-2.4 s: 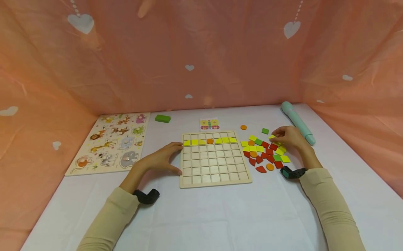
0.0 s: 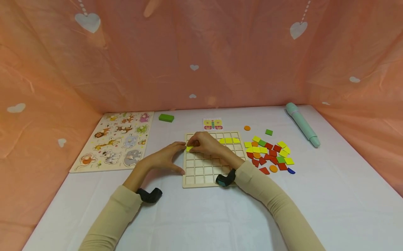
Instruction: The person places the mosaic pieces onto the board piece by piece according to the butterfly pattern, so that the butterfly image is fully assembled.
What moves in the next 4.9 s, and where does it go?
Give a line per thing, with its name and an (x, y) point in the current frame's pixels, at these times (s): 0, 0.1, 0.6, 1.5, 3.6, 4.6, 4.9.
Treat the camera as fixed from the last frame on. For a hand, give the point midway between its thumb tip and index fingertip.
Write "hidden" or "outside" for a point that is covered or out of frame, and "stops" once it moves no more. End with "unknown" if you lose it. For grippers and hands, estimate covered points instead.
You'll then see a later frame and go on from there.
orange round tile: (247, 128) (247, 128) (247, 128) (247, 128) (197, 147) stops
right hand: (186, 149) (186, 149) (209, 130) (244, 128) (193, 149) (195, 146) (220, 136)

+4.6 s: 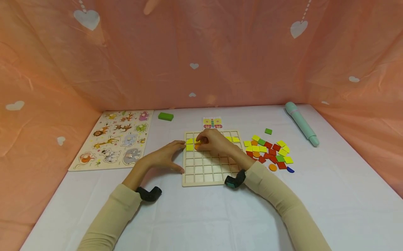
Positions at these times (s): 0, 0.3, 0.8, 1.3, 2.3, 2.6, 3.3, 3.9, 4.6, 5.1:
yellow square tile: (256, 138) (256, 138) (256, 138) (257, 136) (214, 130) (206, 141) (204, 147) stops
right hand: (195, 145) (220, 135) (250, 134) (252, 134) (210, 130) (203, 142) (201, 147) (203, 143) (255, 130) (265, 131)

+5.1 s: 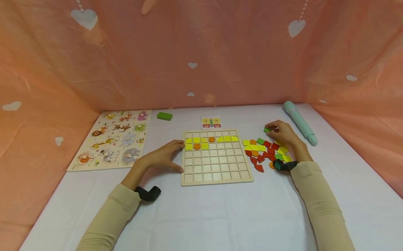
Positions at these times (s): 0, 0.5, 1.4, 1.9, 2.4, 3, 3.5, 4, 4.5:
green square tile: (266, 130) (260, 124) (213, 144) stops
yellow square tile: (246, 143) (246, 143) (246, 143) (246, 143) (246, 143) (246, 143) (245, 141) (245, 140) (226, 132)
right hand: (264, 130) (256, 125) (209, 144) (208, 146) (217, 139) (242, 140) (241, 139) (241, 139) (222, 133)

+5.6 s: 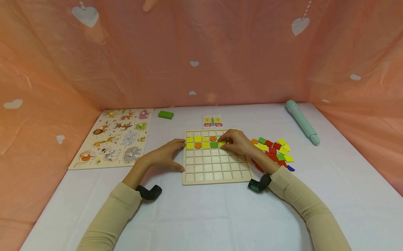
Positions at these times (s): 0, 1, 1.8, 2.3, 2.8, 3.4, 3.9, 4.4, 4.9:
orange round tile: (254, 141) (254, 141) (254, 141) (253, 141) (240, 127) (230, 139) (231, 143) stops
right hand: (217, 144) (218, 145) (250, 140) (249, 142) (237, 128) (227, 139) (227, 143) (226, 144) (239, 130)

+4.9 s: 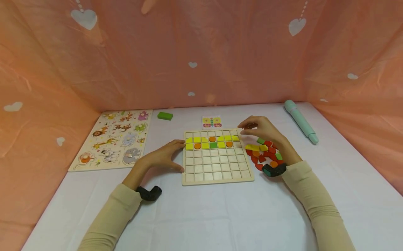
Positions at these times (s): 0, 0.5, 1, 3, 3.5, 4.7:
yellow square tile: (280, 142) (280, 142) (279, 142) (237, 143) stops
right hand: (238, 130) (274, 135) (279, 141) (235, 144) (234, 144) (275, 140)

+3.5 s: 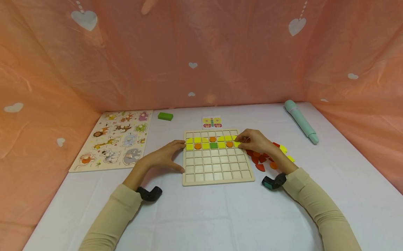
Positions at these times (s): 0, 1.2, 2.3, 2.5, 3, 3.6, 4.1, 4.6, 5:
yellow quarter-circle tile: (284, 148) (284, 148) (288, 147) (287, 148) (265, 134) (195, 145) (190, 151) stops
right hand: (235, 144) (275, 140) (282, 149) (284, 149) (262, 136) (194, 147) (188, 153) (186, 154) (185, 155)

